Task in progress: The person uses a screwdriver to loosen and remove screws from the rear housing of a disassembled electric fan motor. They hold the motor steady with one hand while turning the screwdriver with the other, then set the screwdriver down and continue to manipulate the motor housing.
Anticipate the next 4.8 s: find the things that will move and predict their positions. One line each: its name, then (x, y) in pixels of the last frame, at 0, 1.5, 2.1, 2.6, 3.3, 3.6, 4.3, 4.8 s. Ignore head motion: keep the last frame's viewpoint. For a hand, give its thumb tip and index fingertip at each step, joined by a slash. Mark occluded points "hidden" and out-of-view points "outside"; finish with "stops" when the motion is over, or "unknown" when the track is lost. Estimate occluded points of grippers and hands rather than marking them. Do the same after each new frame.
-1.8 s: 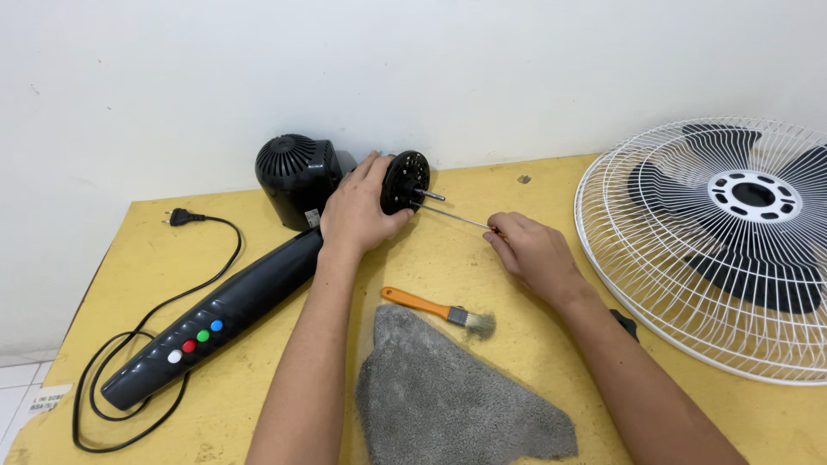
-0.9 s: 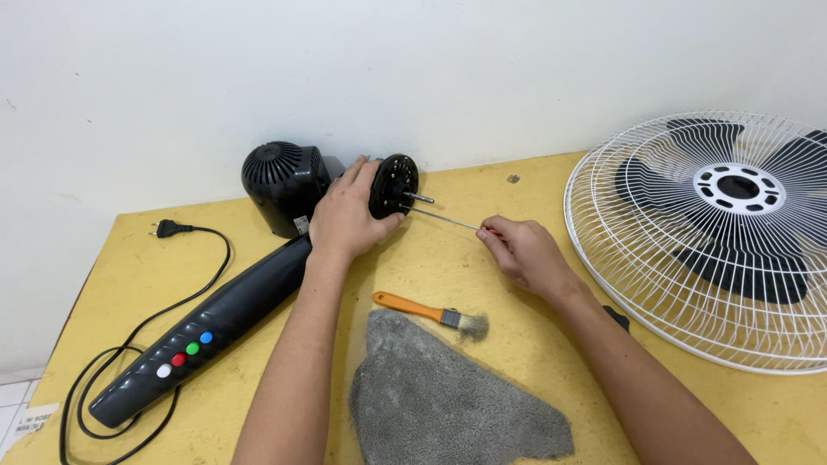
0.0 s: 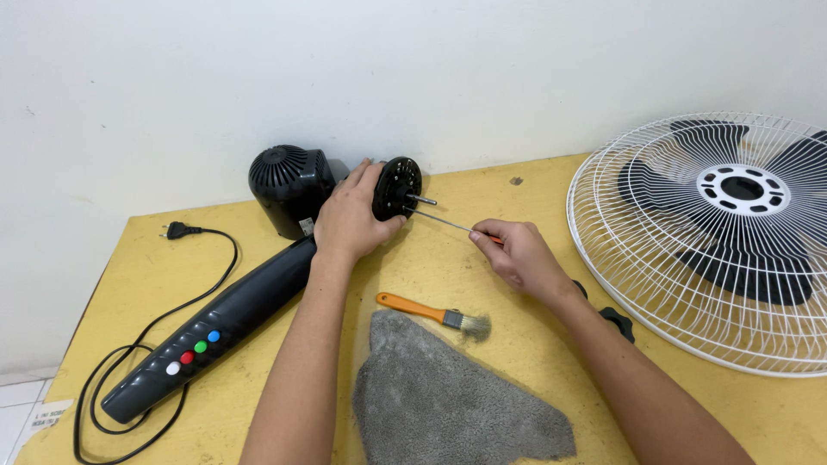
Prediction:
orange-handled screwdriver: (468, 231) (472, 204) (471, 197) (473, 204) (473, 201) (472, 204) (471, 206) (465, 208)
right hand: (471, 237)/(472, 242) (488, 212)/(484, 204) (490, 212)/(482, 195) (490, 215)/(494, 209) (488, 209)/(492, 203) (488, 207)/(488, 210) (488, 210)/(489, 213) (476, 212)/(472, 215)

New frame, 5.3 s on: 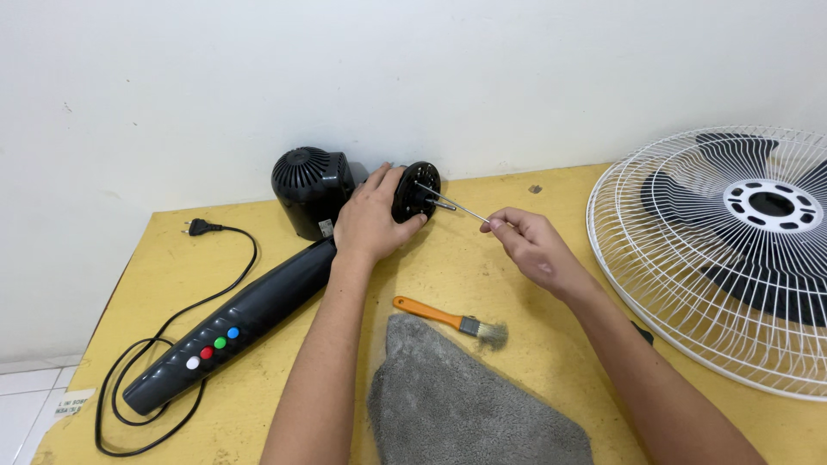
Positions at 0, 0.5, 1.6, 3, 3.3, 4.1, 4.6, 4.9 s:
right hand: (492, 224)/(485, 231) (498, 214)/(496, 217) (500, 222)/(502, 218) (495, 219)/(503, 212) (501, 212)/(501, 220) (507, 214)/(509, 219) (492, 225)/(491, 215) (497, 223)/(497, 221)

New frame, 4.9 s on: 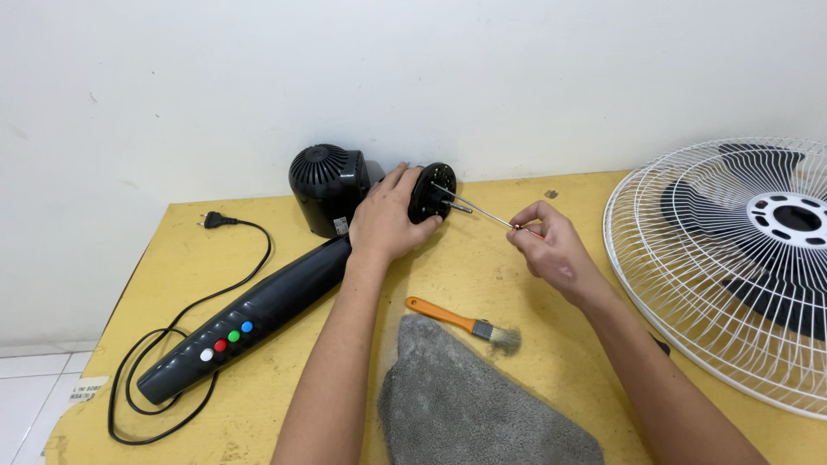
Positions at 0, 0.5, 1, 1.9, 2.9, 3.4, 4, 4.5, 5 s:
orange-handled screwdriver: (500, 221) (497, 217) (500, 211) (503, 208) (503, 215) (500, 212) (506, 205) stops
left hand: (436, 224)/(420, 170) (435, 223)/(418, 169) (429, 193)/(406, 164) (423, 191)/(411, 167) stops
right hand: (509, 226)/(509, 225) (511, 222)/(515, 221) (513, 223)/(515, 215) (517, 218)/(518, 208) (516, 212)/(517, 226) (513, 221)/(519, 218) (516, 218)/(523, 209) (521, 220)/(524, 224) (515, 212)/(520, 210)

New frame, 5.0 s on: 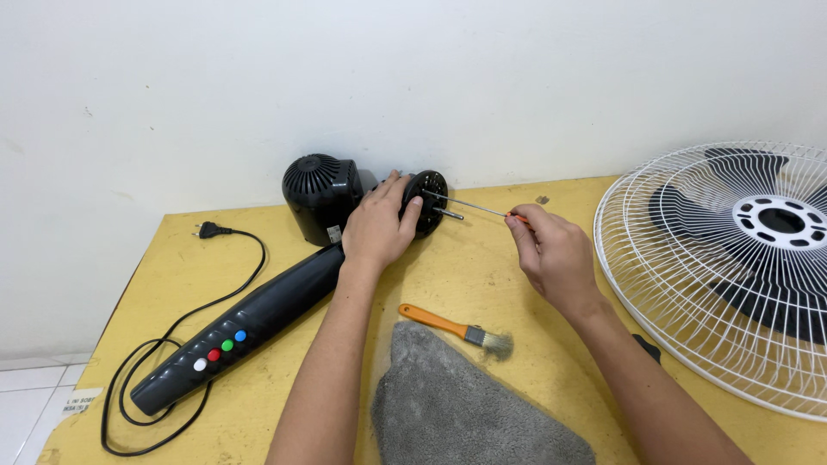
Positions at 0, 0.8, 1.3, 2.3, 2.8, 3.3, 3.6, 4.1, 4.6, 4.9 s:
orange-handled screwdriver: (498, 213) (527, 204) (496, 225) (488, 234) (487, 237) (483, 234) (485, 236) (486, 236) (488, 231) (483, 240)
right hand: (508, 218)/(513, 216) (549, 204)/(546, 209) (512, 233)/(504, 226) (503, 239)/(496, 231) (505, 244)/(497, 241) (489, 243)/(495, 238) (501, 236)/(505, 238) (501, 239)/(510, 246) (494, 238)/(500, 232) (494, 246)/(500, 253)

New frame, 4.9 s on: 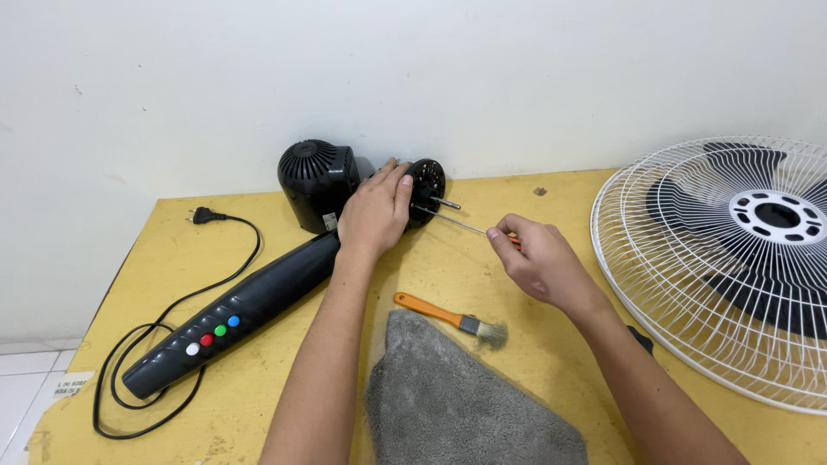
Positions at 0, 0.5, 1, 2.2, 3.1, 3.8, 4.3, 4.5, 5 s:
right hand: (491, 237)/(496, 245) (487, 235)/(491, 237) (491, 236)/(492, 229) (486, 230)/(496, 224) (486, 231)/(487, 239) (494, 223)/(500, 235) (487, 233)/(491, 228) (491, 229)/(489, 240) (492, 231)/(500, 225)

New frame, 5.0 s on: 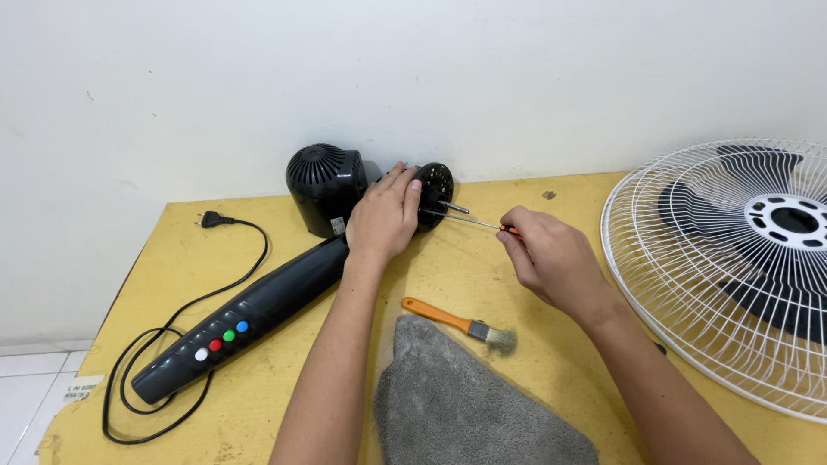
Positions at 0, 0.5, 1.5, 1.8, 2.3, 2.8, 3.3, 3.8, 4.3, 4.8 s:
right hand: (500, 235)/(508, 228) (495, 245)/(504, 240) (498, 236)/(497, 248) (495, 238)/(502, 236) (492, 249)/(504, 249) (489, 241)/(494, 252) (491, 240)/(492, 244) (491, 236)/(494, 227) (494, 240)/(498, 241) (489, 242)/(492, 243)

